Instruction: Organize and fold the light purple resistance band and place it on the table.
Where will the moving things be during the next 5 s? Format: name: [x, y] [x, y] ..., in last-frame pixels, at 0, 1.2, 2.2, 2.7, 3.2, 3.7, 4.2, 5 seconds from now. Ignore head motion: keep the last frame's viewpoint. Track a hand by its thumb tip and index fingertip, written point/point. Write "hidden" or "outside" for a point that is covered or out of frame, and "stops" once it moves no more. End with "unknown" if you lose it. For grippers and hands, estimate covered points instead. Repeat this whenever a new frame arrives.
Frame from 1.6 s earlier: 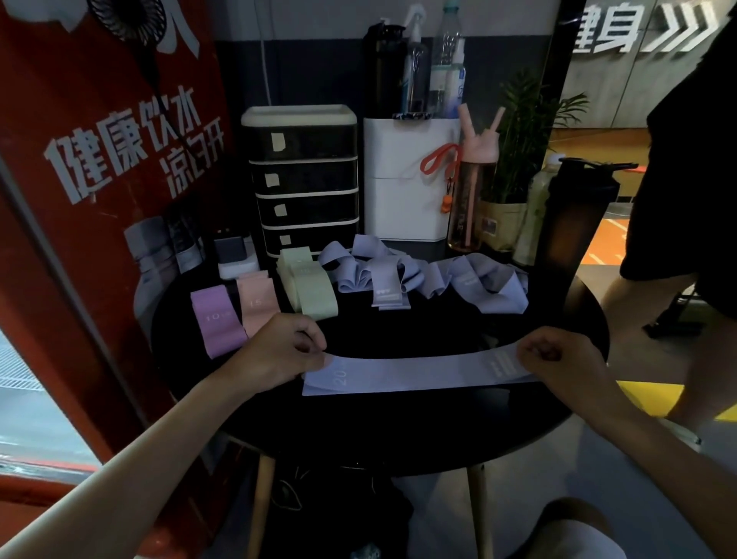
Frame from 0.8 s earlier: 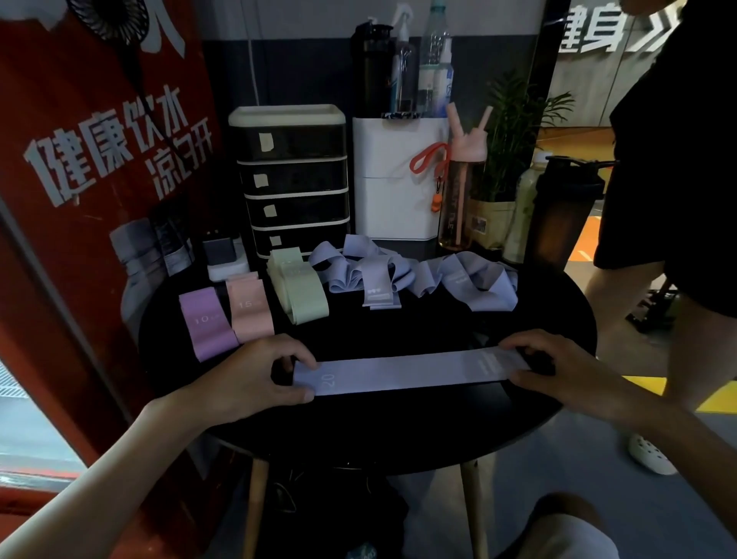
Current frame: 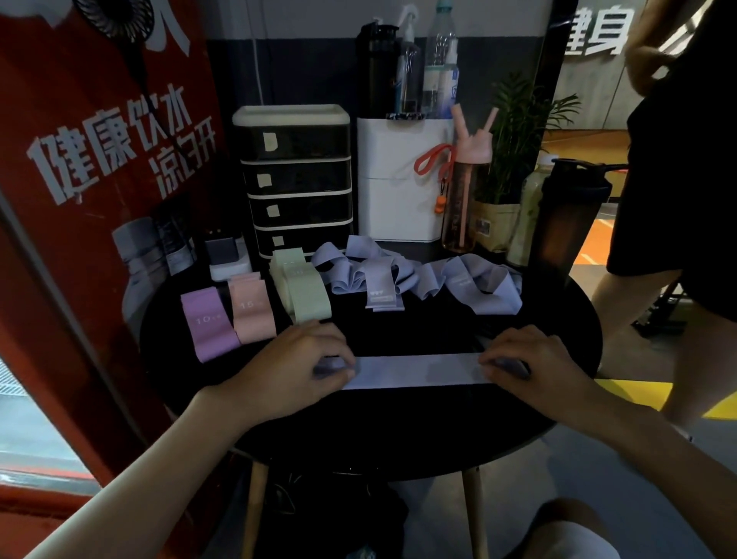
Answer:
light purple resistance band: hidden [379, 268] [384, 210] [391, 250] [399, 306] [411, 362] [407, 368] [405, 369]
left hand: [357, 374]/[357, 369] [369, 272]/[366, 283] [388, 206]/[392, 187] [383, 246]/[379, 265] [339, 319]/[342, 314] [318, 341]/[302, 340] [317, 350]/[305, 346] [324, 382]/[318, 363]
right hand: [484, 372]/[479, 366] [419, 330]/[421, 337] [422, 155]/[410, 170] [474, 152]/[453, 162] [507, 250]/[499, 273] [512, 339]/[513, 327] [511, 345]/[512, 334] [498, 377]/[489, 363]

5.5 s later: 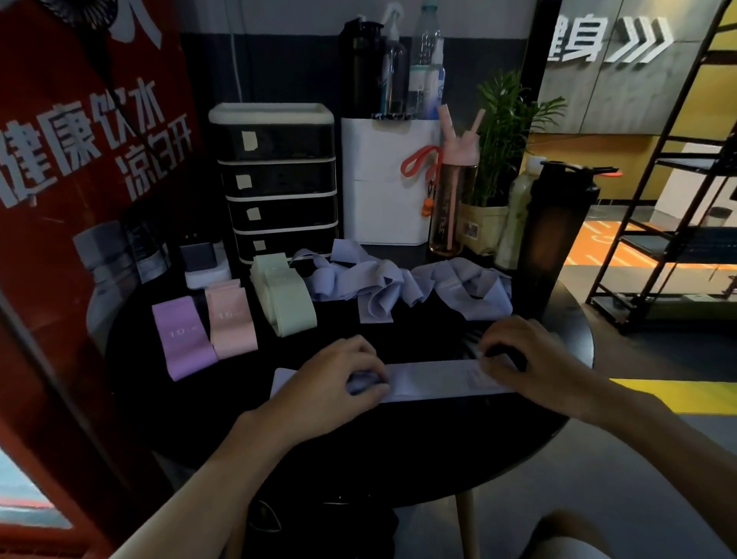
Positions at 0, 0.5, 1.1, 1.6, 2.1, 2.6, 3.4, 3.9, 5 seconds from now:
light purple resistance band: [378, 290] [372, 293] [381, 251] [406, 209] [403, 235] [403, 242] [394, 209] [378, 276] [399, 381]
left hand: [390, 385]/[388, 386] [391, 385]/[388, 379] [391, 382]/[387, 378] [393, 228]/[394, 207] [378, 127]/[388, 159] [396, 112]/[401, 133] [338, 78]/[338, 88] [253, 209]/[251, 209] [290, 369]/[295, 371]
right hand: [477, 364]/[472, 357] [390, 321]/[388, 325] [413, 207]/[412, 218] [440, 138]/[439, 158] [421, 135]/[412, 112] [410, 104]/[417, 138] [387, 226]/[384, 209] [464, 309]/[454, 294] [494, 349]/[483, 344]

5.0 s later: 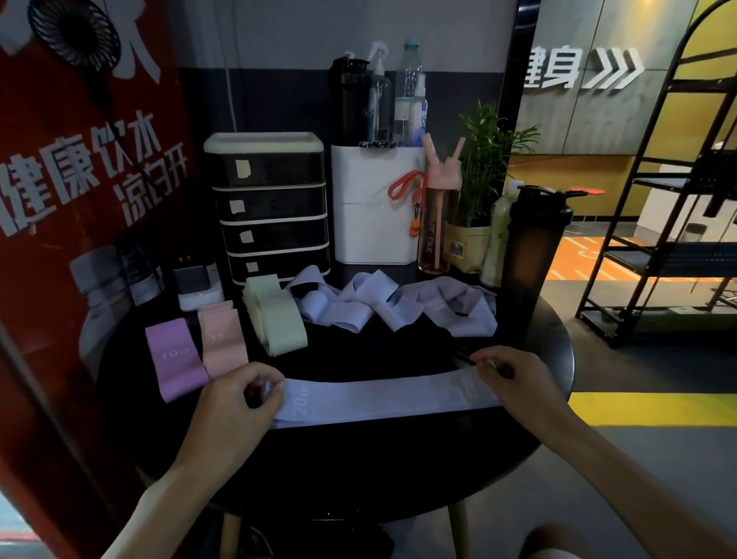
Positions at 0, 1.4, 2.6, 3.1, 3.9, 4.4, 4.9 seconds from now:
light purple resistance band: [386, 398] [406, 396] [392, 402] stops
light purple resistance band: [405, 307] [405, 307] [416, 275] [414, 303] [379, 252] [371, 310] [382, 393]
left hand: [281, 388]/[285, 390] [408, 405]/[403, 396] [390, 357]/[389, 364] [399, 211]/[401, 221] [300, 155]/[307, 173] [244, 260]/[251, 273] [272, 376]/[256, 397]
right hand: [479, 364]/[469, 360] [478, 372]/[469, 375] [423, 251]/[417, 248] [416, 219]/[430, 198] [404, 284]/[394, 273] [462, 321]/[456, 315] [481, 358]/[484, 348]

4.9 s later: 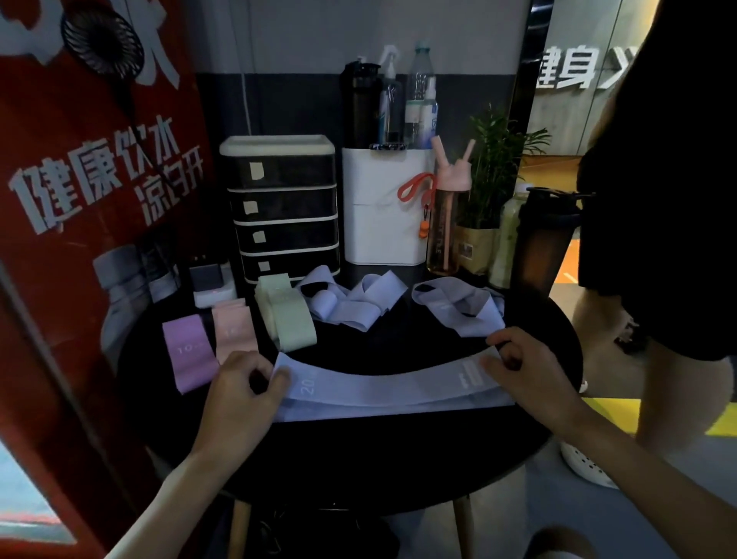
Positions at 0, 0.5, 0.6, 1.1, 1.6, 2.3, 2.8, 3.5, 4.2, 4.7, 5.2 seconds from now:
light purple resistance band: [352, 309] [352, 309] [352, 309] [352, 309] [352, 309] [352, 309] [348, 309] [355, 316] [357, 320] [359, 307] [356, 247]
left hand: [282, 370]/[267, 390] [284, 385]/[266, 397] [285, 386]/[266, 397] [285, 388]/[269, 388] [290, 381]/[286, 369] [380, 394]/[379, 394] [381, 390]/[381, 390] [379, 388]/[379, 391] [377, 390]/[378, 391] [377, 385]/[380, 386] [356, 342]/[356, 348]
right hand: [487, 358]/[490, 348] [488, 366]/[486, 352] [489, 367]/[487, 353] [491, 369]/[488, 359] [488, 370]/[488, 360] [373, 336]/[376, 319] [362, 321]/[361, 300] [381, 319]/[368, 306] [373, 323]/[377, 328] [380, 286]/[371, 284] [375, 204]/[363, 204]

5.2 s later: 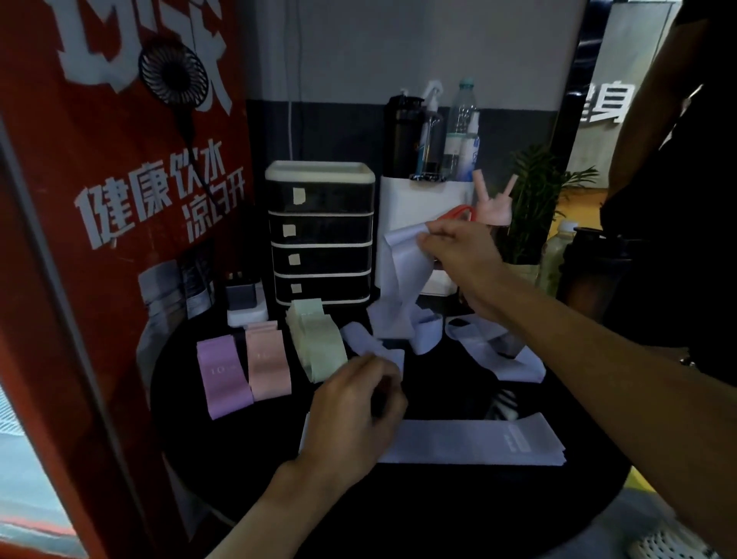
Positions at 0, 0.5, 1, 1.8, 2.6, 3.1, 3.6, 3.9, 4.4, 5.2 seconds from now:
light purple resistance band: [401, 282] [390, 293] [405, 392] [408, 386] [416, 335] [419, 325] [428, 311] [428, 298] [408, 259] [379, 249]
left hand: [398, 384]/[397, 389] [395, 205]/[411, 221] [403, 234]/[406, 218] [391, 370]/[396, 380] [391, 272]/[402, 258] [416, 227]/[421, 235] [419, 210]/[404, 203] [410, 196]/[409, 192] [383, 155]/[387, 168] [348, 152]/[357, 154]
right hand: [421, 239]/[409, 238] [429, 225]/[400, 202] [415, 234]/[403, 196] [417, 355]/[422, 368] [436, 257]/[431, 255] [438, 222]/[437, 224] [438, 218]/[444, 207] [417, 239]/[429, 225] [411, 354]/[426, 363] [397, 353]/[398, 353]

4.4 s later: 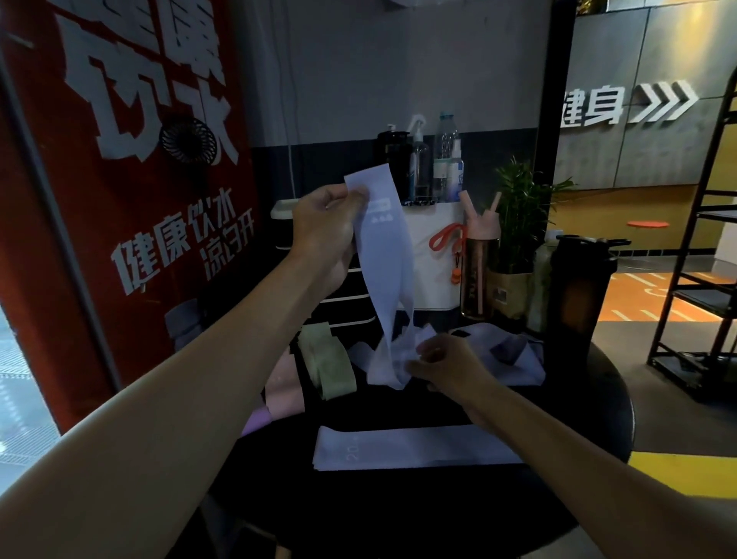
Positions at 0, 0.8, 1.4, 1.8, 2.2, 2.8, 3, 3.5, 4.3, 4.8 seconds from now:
light purple resistance band: [389, 282] [363, 276] [358, 277] [345, 280] [347, 264] [395, 298] [410, 289] [420, 368] [427, 429] [428, 442]
left hand: [364, 195]/[369, 205] [335, 195]/[343, 196] [335, 191]/[342, 193] [295, 199]/[298, 199] [347, 179]/[349, 182] [395, 239]/[403, 240] [404, 314]/[413, 307] [349, 379]/[357, 365] [331, 414]/[332, 414] [334, 420]/[339, 416]
right hand: [409, 366]/[425, 374] [396, 366]/[396, 366] [377, 358]/[392, 358] [397, 364]/[385, 344] [407, 270]/[411, 262] [409, 199]/[410, 206] [434, 194]/[434, 198] [527, 295]/[516, 293] [534, 413]/[524, 413] [537, 424]/[526, 429]

